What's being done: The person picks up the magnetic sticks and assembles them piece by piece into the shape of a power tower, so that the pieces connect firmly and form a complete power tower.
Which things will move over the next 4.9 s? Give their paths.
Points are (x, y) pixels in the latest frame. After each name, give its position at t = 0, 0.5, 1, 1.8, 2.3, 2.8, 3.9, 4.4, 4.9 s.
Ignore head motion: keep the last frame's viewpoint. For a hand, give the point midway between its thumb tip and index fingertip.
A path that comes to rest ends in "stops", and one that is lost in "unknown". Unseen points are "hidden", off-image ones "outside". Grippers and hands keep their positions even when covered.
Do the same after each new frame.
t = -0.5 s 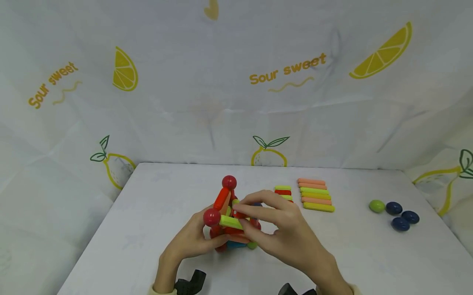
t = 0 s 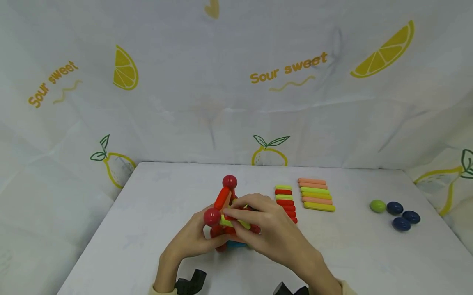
magnetic stick and ball tower: (231, 220) (230, 219) (231, 219) (235, 214) (239, 217) (241, 216) (240, 219) stops
short red magnetic stick: (231, 216) (227, 214) (228, 214) (229, 206) (228, 203) stops
left hand: (238, 225) (238, 224) (239, 224) (223, 212) (226, 216) (243, 225) (242, 232) (241, 227) (243, 226)
right hand: (233, 224) (232, 223) (235, 221) (248, 227) (241, 233) (233, 240) (291, 203) (287, 219) (287, 224)

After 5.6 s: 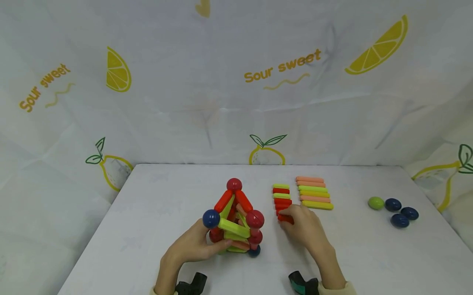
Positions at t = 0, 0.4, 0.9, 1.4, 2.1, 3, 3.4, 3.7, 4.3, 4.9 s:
short red magnetic stick: (285, 218) (285, 209) (280, 203) (238, 219) (229, 218) (233, 218) stops
short red magnetic stick: (279, 212) (279, 212) (279, 212) (279, 212) (279, 212) (279, 212) (279, 212) (279, 212) (285, 214) (280, 195)
right hand: (286, 222) (282, 209) (276, 203) (235, 223) (233, 228) (247, 224) (260, 215) (283, 201) (287, 219) (278, 195)

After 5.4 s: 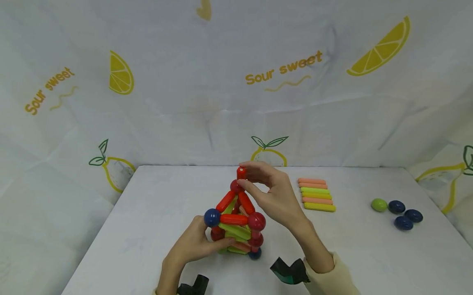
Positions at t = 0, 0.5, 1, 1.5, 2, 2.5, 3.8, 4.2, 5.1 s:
short red magnetic stick: (225, 202) (225, 202) (225, 202) (225, 202) (225, 202) (225, 202) (243, 201) (246, 205) (243, 207)
short red magnetic stick: (234, 220) (234, 220) (234, 220) (234, 220) (234, 220) (234, 220) (223, 208) (226, 205) (230, 193)
short red magnetic stick: (242, 175) (237, 175) (237, 176) (237, 176) (237, 176) (237, 176) (260, 203) (255, 215) (231, 216)
short red magnetic stick: (286, 209) (286, 209) (286, 209) (284, 211) (263, 197) (254, 209) (218, 225) (209, 213) (207, 186)
left hand: (241, 229) (242, 229) (242, 230) (242, 231) (242, 230) (243, 230) (239, 234) (242, 233) (219, 213)
right hand: (245, 176) (243, 172) (283, 201) (286, 214) (270, 197) (262, 208) (236, 246) (288, 207) (284, 211)

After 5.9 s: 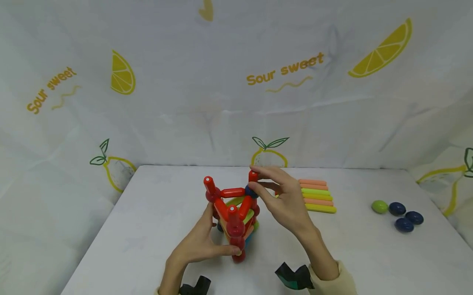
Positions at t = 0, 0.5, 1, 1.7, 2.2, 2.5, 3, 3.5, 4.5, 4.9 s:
short red magnetic stick: (234, 216) (234, 216) (234, 216) (234, 216) (234, 216) (234, 216) (234, 216) (234, 216) (234, 216) (250, 218)
short red magnetic stick: (210, 185) (210, 185) (210, 185) (210, 185) (210, 185) (210, 185) (210, 185) (210, 185) (210, 185) (216, 193)
green magnetic ball: (380, 207) (380, 207) (378, 206) (341, 182) (255, 161) (251, 164) stops
dark blue magnetic ball: (404, 225) (404, 225) (404, 225) (404, 225) (404, 225) (404, 225) (404, 225) (402, 224) (431, 232) (380, 197)
left hand: (238, 221) (238, 222) (238, 222) (238, 222) (239, 222) (239, 222) (240, 223) (239, 222) (239, 225) (244, 229)
right hand: (256, 179) (290, 172) (377, 198) (342, 183) (256, 166) (249, 169) (306, 169) (395, 217) (434, 231) (380, 195)

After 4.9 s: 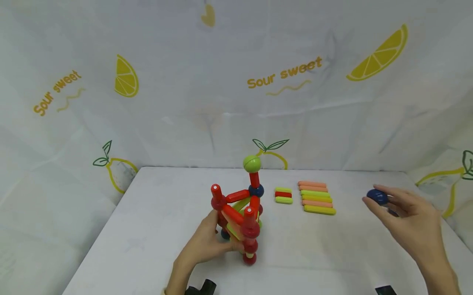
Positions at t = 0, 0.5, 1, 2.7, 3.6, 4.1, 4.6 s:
magnetic stick and ball tower: (242, 217) (251, 222) stops
short red magnetic stick: (238, 196) (243, 204) stops
short red magnetic stick: (250, 217) (273, 217) (277, 220) stops
short red magnetic stick: (217, 193) (228, 210) (228, 215) stops
dark blue magnetic ball: (378, 197) (286, 198) (278, 202) stops
dark blue magnetic ball: (394, 210) (394, 210) (394, 210) (391, 212) (307, 204) (222, 196) (227, 200)
left hand: (245, 229) (258, 234) (258, 234) (236, 213) stops
right hand: (378, 196) (287, 206) (279, 210) (395, 212) unknown

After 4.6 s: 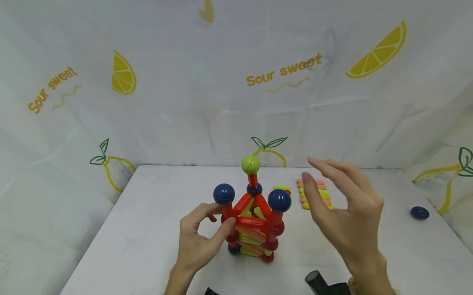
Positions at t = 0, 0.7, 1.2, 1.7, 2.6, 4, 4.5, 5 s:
magnetic stick and ball tower: (252, 220) (255, 221) (255, 222) (254, 223) (254, 223) (254, 218) (252, 207) (255, 204)
short red magnetic stick: (242, 203) (242, 203) (242, 203) (242, 203) (242, 203) (250, 196) (256, 193) (261, 191)
short red magnetic stick: (276, 218) (276, 218) (276, 218) (276, 218) (276, 218) (279, 217) (255, 213) (238, 208)
short red magnetic stick: (227, 211) (227, 211) (227, 211) (227, 211) (227, 211) (231, 207) (232, 176) hidden
short red magnetic stick: (253, 180) (253, 180) (253, 180) (253, 180) (253, 180) (256, 177) (271, 175) (279, 192)
green magnetic ball: (251, 165) (251, 165) (251, 165) (251, 165) (251, 165) (254, 162) (271, 159) (281, 173)
dark blue magnetic ball: (279, 201) (279, 201) (279, 201) (279, 201) (279, 201) (282, 198) (255, 194) (238, 191)
dark blue magnetic ball: (224, 194) (224, 194) (224, 194) (224, 194) (224, 194) (228, 188) (232, 160) (247, 155)
long yellow magnetic stick: (318, 206) (311, 209) (319, 205) (263, 227) (249, 210) (253, 207) (240, 188) (244, 174)
left hand: (235, 213) (239, 216) (240, 216) (239, 216) (239, 216) (237, 216) (234, 189) (259, 198)
right hand: (311, 174) (317, 213) (319, 207) (275, 234) (257, 221) (276, 224) (259, 228) unknown

